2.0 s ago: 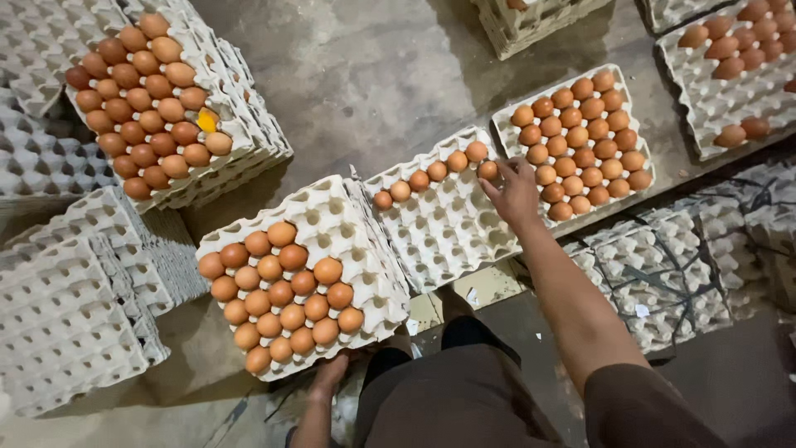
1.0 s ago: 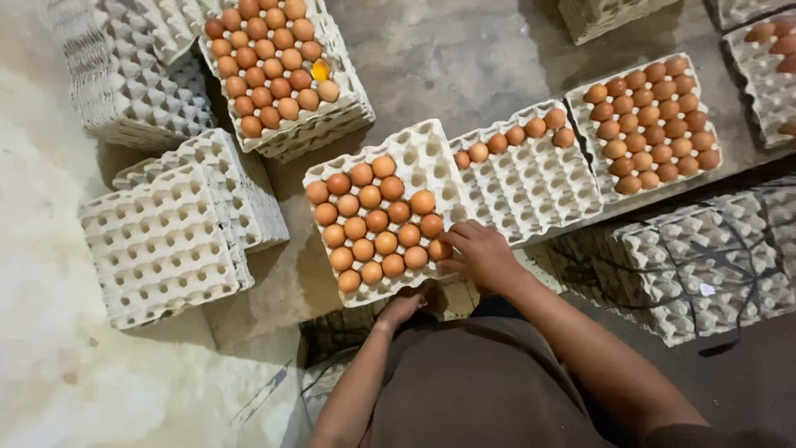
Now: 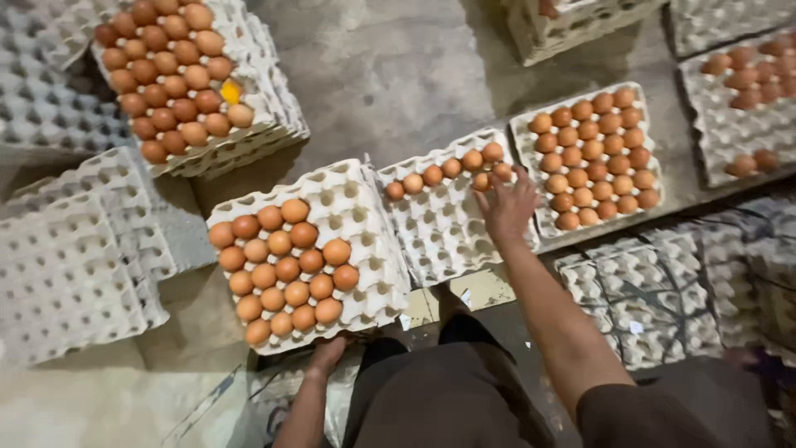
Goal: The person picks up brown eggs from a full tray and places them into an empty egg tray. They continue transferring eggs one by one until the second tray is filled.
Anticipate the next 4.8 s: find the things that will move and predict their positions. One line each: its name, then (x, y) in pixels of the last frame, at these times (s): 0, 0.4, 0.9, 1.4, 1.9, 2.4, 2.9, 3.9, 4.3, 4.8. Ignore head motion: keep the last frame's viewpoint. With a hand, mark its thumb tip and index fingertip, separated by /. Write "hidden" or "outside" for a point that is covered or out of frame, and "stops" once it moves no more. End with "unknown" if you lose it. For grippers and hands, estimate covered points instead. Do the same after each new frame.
brown egg: (336, 251) (336, 251) (331, 257) (335, 255) (469, 194) (456, 189) stops
brown egg: (346, 276) (346, 276) (346, 276) (346, 276) (346, 276) (346, 276) (342, 281) (452, 200) (436, 197) (431, 200)
left hand: (363, 316)/(358, 327) (365, 305)/(346, 317) (362, 316)/(358, 322) (349, 336)/(356, 333) (370, 330)/(368, 337) (376, 315)/(366, 320) (369, 311)/(350, 313) (366, 311)/(354, 323) (358, 314)/(342, 325) (359, 314)/(351, 315)
right hand: (477, 192)/(490, 179) (473, 187)/(486, 169) (354, 270)/(321, 264) (340, 270)/(334, 234) (461, 204)/(479, 184) (458, 202)/(457, 179) (364, 294)/(335, 273) (446, 211)/(460, 190) (435, 206)/(439, 187) (386, 259)/(383, 239)

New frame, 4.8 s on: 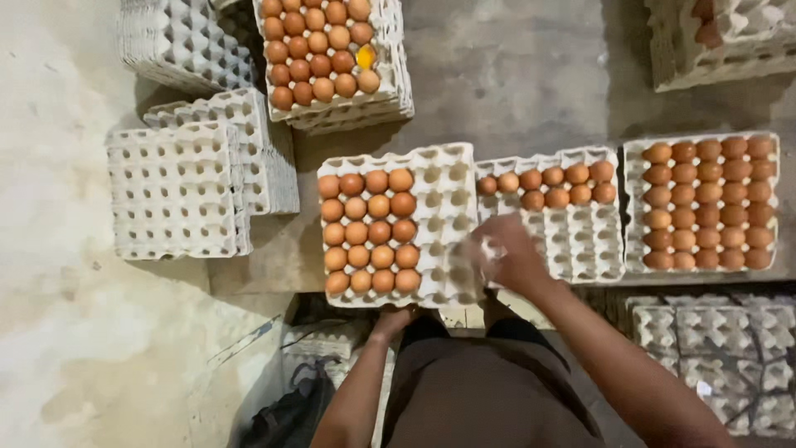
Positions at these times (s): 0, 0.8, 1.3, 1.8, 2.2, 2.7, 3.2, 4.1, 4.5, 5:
brown egg: (407, 281) (437, 285) (516, 208) (509, 201) stops
brown egg: (407, 256) (407, 256) (407, 256) (407, 256) (404, 257) (404, 264) (501, 213) (487, 206) stops
left hand: (421, 296)/(410, 296) (439, 293)/(424, 301) (429, 289)/(403, 299) (424, 293)/(407, 304) (430, 291)/(419, 304) (423, 307)/(430, 296) (418, 297)/(406, 303) (420, 290)/(403, 295) (418, 307)/(412, 308) (414, 312)/(412, 313)
right hand: (475, 248)/(476, 228) (432, 303)/(443, 265) (512, 223)/(519, 197) (508, 221)/(502, 195) (410, 275)/(414, 253) (400, 277)/(406, 250) (494, 224)/(502, 205) (483, 212)/(485, 202) (410, 196)/(396, 177) (405, 193)/(398, 168)

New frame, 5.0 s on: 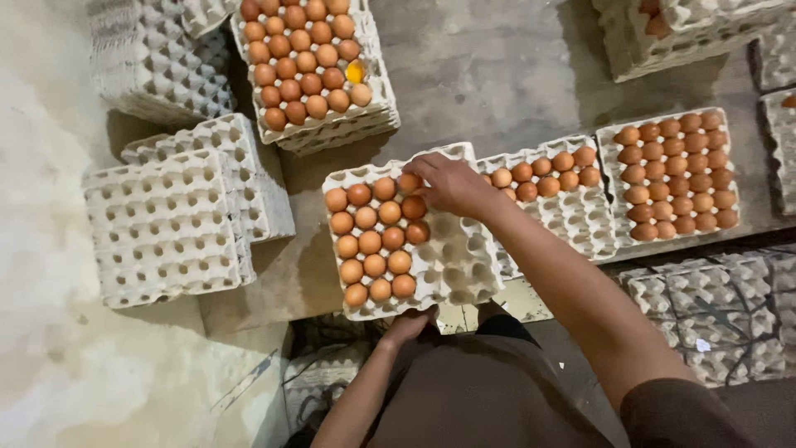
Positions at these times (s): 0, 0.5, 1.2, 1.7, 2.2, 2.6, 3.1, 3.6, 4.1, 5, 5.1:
brown egg: (408, 183) (540, 205) (588, 194) stops
brown egg: (413, 207) (413, 207) (413, 207) (413, 207) (405, 208) (406, 207) (570, 204) stops
brown egg: (417, 233) (417, 233) (417, 233) (417, 233) (417, 233) (417, 233) (417, 233) (417, 233) (417, 233) (436, 235) (478, 249)
left hand: (437, 312)/(431, 316) (445, 314)/(435, 314) (440, 317)/(431, 315) (411, 306)/(401, 303) (325, 314)/(317, 309) (342, 314)/(343, 298) (343, 318)/(335, 308) (422, 341)/(417, 346) (413, 348)/(416, 347) (360, 351)/(355, 369) (363, 353)/(360, 362)
right hand: (418, 194)/(409, 170) (549, 211)/(548, 201) (580, 202)/(593, 188) (540, 197)/(558, 176) (416, 217)/(399, 200) (412, 221)/(405, 195) (574, 212)/(574, 193) (562, 211)/(575, 190) (559, 198)/(571, 186) (439, 242)/(422, 226) (494, 254)/(458, 238)

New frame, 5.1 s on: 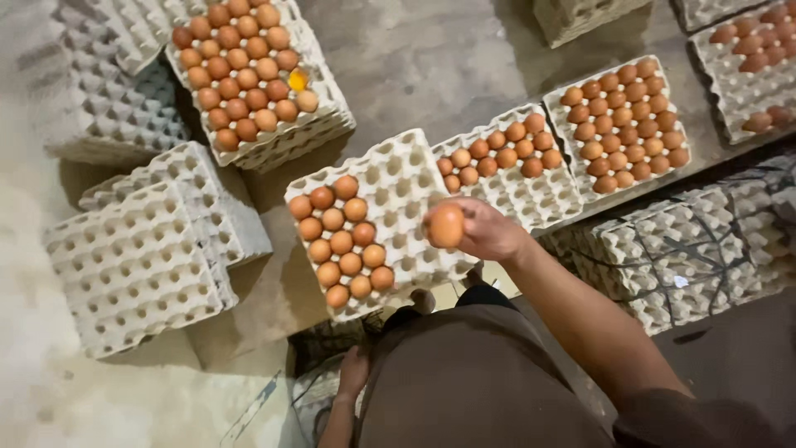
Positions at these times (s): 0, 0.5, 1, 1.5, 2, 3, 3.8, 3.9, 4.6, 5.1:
brown egg: (446, 225) (531, 168) (515, 172) stops
brown egg: (346, 187) (346, 187) (346, 187) (346, 187) (346, 187) (401, 188) (495, 183) stops
left hand: (365, 353)/(364, 362) (398, 336)/(397, 337) (420, 337)/(420, 334) (408, 338)/(409, 336) (386, 341)/(387, 338) (383, 344)/(384, 341) (424, 325)/(412, 328) (425, 327)/(426, 335) (408, 327)/(402, 329) (383, 339)/(381, 339)
right hand: (461, 227)/(427, 219) (523, 179)/(534, 160) (512, 182)/(521, 165) (514, 187)/(518, 169) (460, 184)/(463, 181) (409, 193)/(390, 176) (496, 194)/(499, 174) (495, 196)/(494, 175) (403, 205)/(392, 189) (365, 216)/(347, 206)

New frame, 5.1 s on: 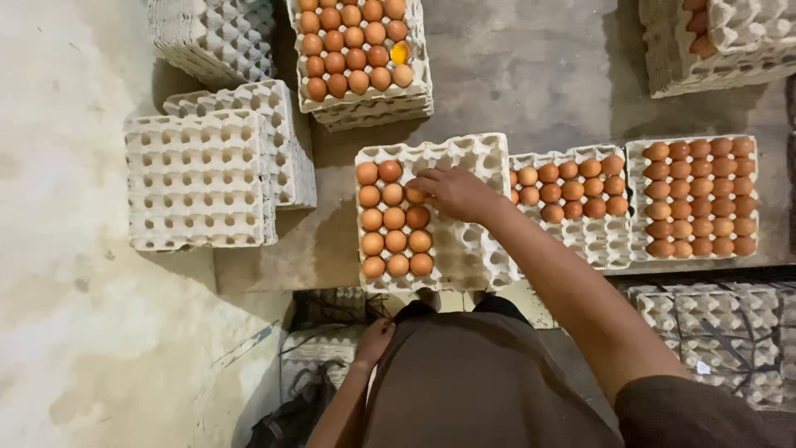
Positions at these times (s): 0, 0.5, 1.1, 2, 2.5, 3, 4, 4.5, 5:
brown egg: (417, 193) (487, 210) (535, 217) stops
brown egg: (418, 217) (418, 217) (418, 217) (418, 217) (416, 217) (490, 227) (511, 219) hidden hidden
left hand: (397, 323)/(392, 323) (409, 324)/(400, 322) (433, 331)/(430, 327) (422, 332)/(421, 327) (394, 335)/(393, 330) (398, 330)/(394, 331) (434, 337)/(431, 332) (429, 338)/(428, 332) (403, 335)/(402, 333)
right hand: (426, 201)/(413, 187) (501, 206)/(477, 191) (530, 229)/(534, 209) (471, 210)/(460, 193) (427, 229)/(413, 214) (509, 220)/(479, 206) (509, 227)/(508, 213) (483, 201)/(489, 186) (429, 256)/(416, 237)

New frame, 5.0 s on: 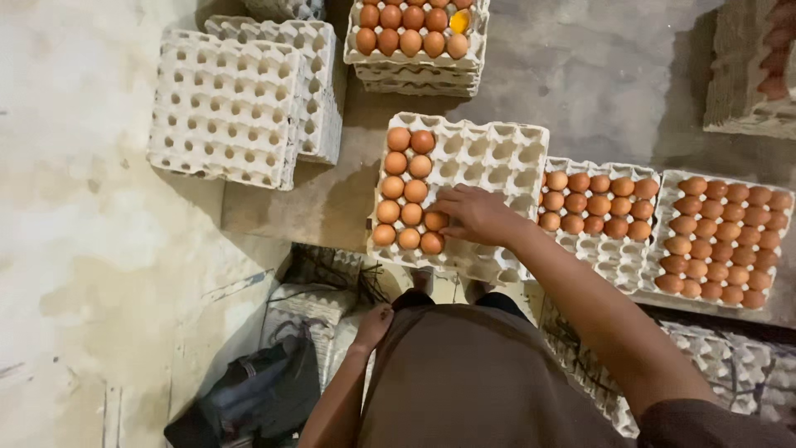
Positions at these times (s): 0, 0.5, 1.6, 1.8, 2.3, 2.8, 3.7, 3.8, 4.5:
brown egg: (435, 219) (509, 232) (632, 249) stops
brown egg: (432, 243) (432, 243) (432, 243) (432, 243) (427, 244) (509, 252) (614, 246) (615, 246) (619, 241)
left hand: (394, 308)/(392, 306) (402, 307)/(398, 306) (437, 318)/(434, 309) (435, 316)/(434, 311) (404, 311)/(396, 311) (403, 305)/(396, 300) (430, 315)/(426, 310) (428, 313)/(426, 311) (403, 302)/(398, 304)
right hand: (442, 235)/(433, 213) (537, 234)/(496, 209) (620, 255)/(643, 244) (627, 236)/(645, 230) (422, 260)/(423, 232) (530, 255)/(498, 234) (597, 253)/(619, 240) (597, 253)/(618, 239) (425, 250)/(438, 227)

